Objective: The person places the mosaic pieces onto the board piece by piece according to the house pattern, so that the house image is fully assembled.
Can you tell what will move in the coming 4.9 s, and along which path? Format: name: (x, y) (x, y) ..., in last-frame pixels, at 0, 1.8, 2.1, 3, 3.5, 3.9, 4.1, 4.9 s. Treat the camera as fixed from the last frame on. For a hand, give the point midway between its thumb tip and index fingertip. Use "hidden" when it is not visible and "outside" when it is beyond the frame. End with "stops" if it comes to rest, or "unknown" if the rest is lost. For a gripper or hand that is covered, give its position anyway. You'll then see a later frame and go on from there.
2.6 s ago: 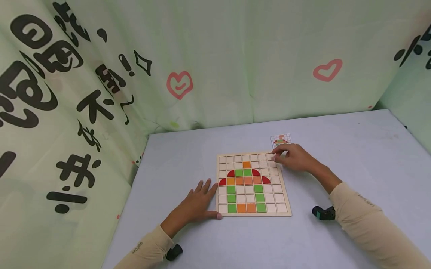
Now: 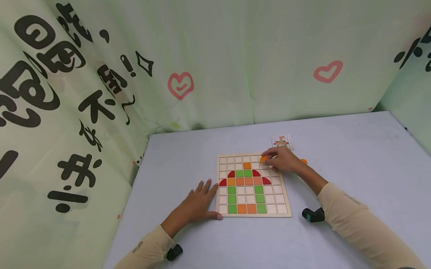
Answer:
orange round mosaic piece: (263, 159) (246, 159) stops
orange round mosaic piece: (304, 161) (304, 161) (304, 161) (304, 161) (302, 161) (303, 161) (303, 161) (286, 160)
right hand: (268, 159) (250, 156) (257, 154) (305, 158) (304, 161) (302, 161) (301, 162) (290, 160)

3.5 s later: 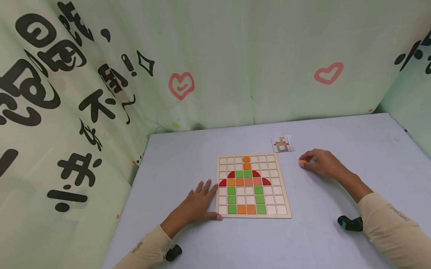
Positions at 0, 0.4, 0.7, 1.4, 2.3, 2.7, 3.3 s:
orange round mosaic piece: (302, 162) (303, 162) (303, 162) (287, 161) (261, 160) (256, 159) hidden
right hand: (304, 162) (302, 162) (302, 163) (290, 161) (266, 159) (260, 159) unknown

